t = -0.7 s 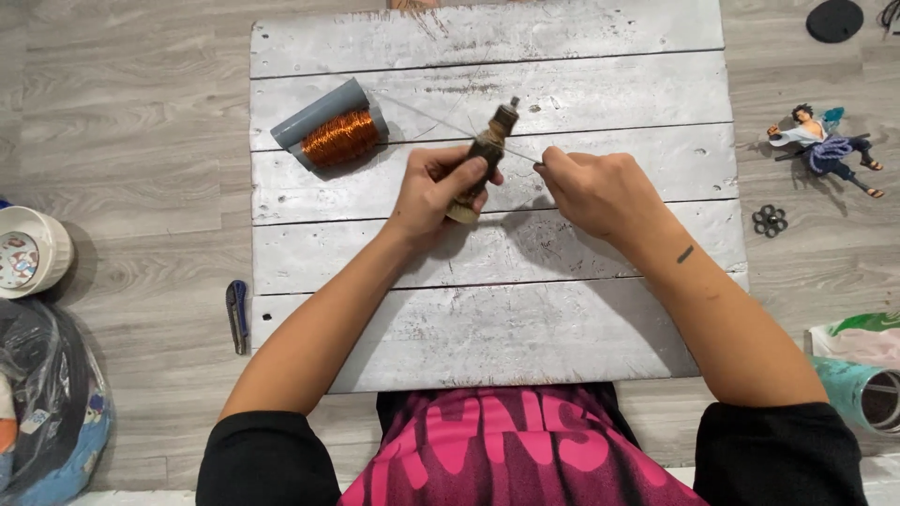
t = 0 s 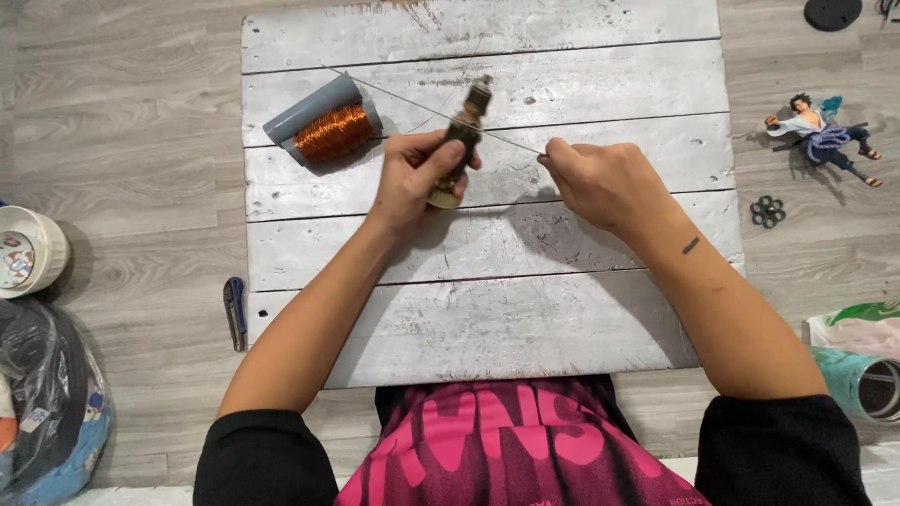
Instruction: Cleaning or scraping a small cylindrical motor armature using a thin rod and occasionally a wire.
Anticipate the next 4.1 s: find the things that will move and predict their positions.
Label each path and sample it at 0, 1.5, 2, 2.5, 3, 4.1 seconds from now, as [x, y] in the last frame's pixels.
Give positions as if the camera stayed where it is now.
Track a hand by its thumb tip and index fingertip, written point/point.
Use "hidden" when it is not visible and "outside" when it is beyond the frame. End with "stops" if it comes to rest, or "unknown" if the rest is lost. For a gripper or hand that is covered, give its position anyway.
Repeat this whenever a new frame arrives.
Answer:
green hacksaw blade: [439, 114] [454, 134] [449, 129] [447, 126] [451, 118] [419, 130]
left hand: [462, 148]/[477, 154] [471, 159]/[476, 168] [463, 153]/[470, 157] [473, 165]/[476, 170] [480, 160]/[483, 168] [466, 158]/[470, 163]

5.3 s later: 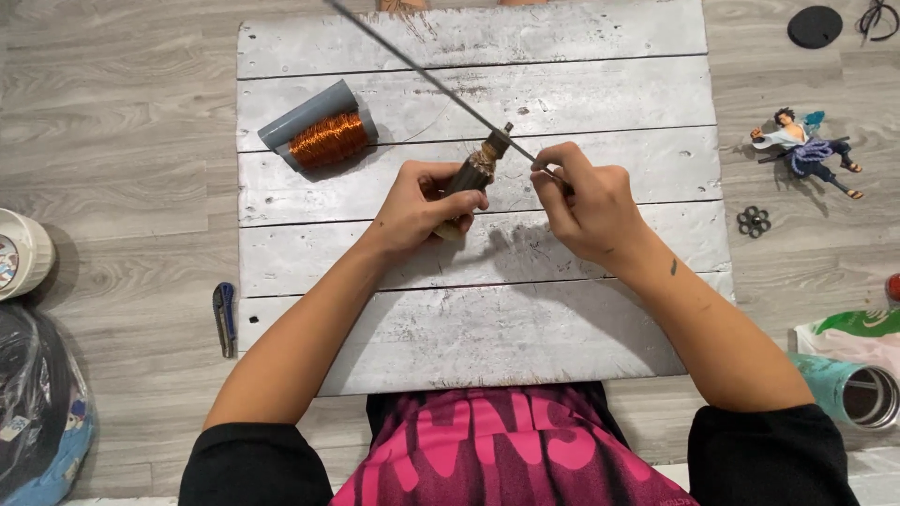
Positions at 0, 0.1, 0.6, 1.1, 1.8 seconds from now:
cylindrical motor armature: [471, 179] [481, 197] [492, 221] [492, 224] [497, 203]
green hacksaw blade: [436, 83] [474, 85] [446, 120] [440, 128] [425, 153]
left hand: [483, 193]/[484, 202] [490, 210]/[490, 215] [493, 238]/[498, 242] [493, 241]/[497, 240] [512, 223]/[508, 201]
right hand: [541, 169]/[536, 166] [532, 176]/[527, 161] [534, 204]/[507, 196] [523, 214]/[522, 211] [537, 200]/[523, 191]

